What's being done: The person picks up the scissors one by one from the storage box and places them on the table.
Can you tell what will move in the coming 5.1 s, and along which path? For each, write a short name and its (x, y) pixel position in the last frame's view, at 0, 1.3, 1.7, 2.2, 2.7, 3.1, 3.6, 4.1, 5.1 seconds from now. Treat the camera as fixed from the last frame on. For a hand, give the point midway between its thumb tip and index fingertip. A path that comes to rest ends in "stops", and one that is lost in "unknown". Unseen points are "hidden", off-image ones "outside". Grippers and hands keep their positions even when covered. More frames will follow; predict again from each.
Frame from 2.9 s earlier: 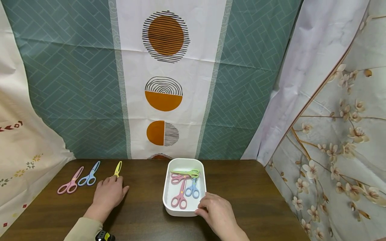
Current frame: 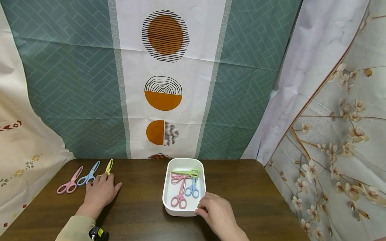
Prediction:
left hand: (113, 180) (118, 179) (123, 179) (132, 181) (141, 182) (147, 182) (155, 184) (164, 186) (179, 190)

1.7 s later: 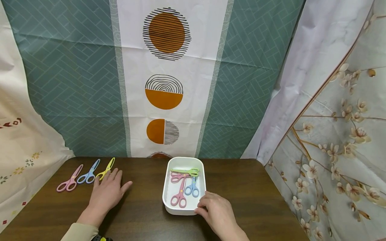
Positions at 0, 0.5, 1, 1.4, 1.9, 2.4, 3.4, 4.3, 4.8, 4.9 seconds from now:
left hand: (123, 177) (132, 180) (141, 181) (147, 181) (155, 183) (164, 185) (179, 189) (181, 198) (180, 201) (180, 201)

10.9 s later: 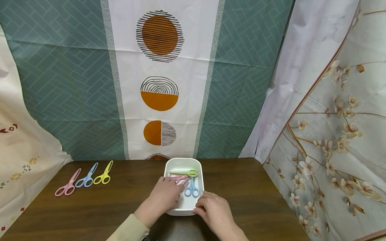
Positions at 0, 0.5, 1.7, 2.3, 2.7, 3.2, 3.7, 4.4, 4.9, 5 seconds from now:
pink scissors: (178, 188) (176, 187) (165, 186) (159, 185) (153, 185) (148, 186) (146, 190) (142, 193) stops
left hand: (177, 195) (175, 196) (162, 196) (156, 198) (152, 197) (148, 196) (144, 200) (142, 203) stops

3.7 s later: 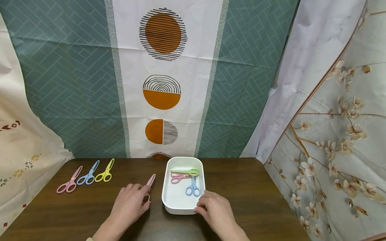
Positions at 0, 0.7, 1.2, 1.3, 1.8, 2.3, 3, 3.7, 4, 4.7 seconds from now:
pink scissors: (147, 189) (144, 192) (144, 191) (144, 191) (143, 191) (143, 192) (143, 192) (138, 186) (137, 184) (133, 178)
left hand: (146, 198) (143, 201) (144, 203) (144, 203) (146, 208) (146, 211) (148, 209) (143, 200) (142, 198) (138, 189)

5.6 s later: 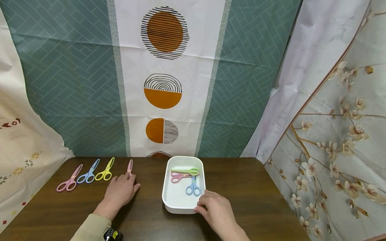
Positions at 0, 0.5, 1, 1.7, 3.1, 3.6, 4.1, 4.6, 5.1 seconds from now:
pink scissors: (128, 173) (125, 171) (123, 170) (121, 170) stops
left hand: (134, 184) (131, 181) (129, 180) (126, 180) stops

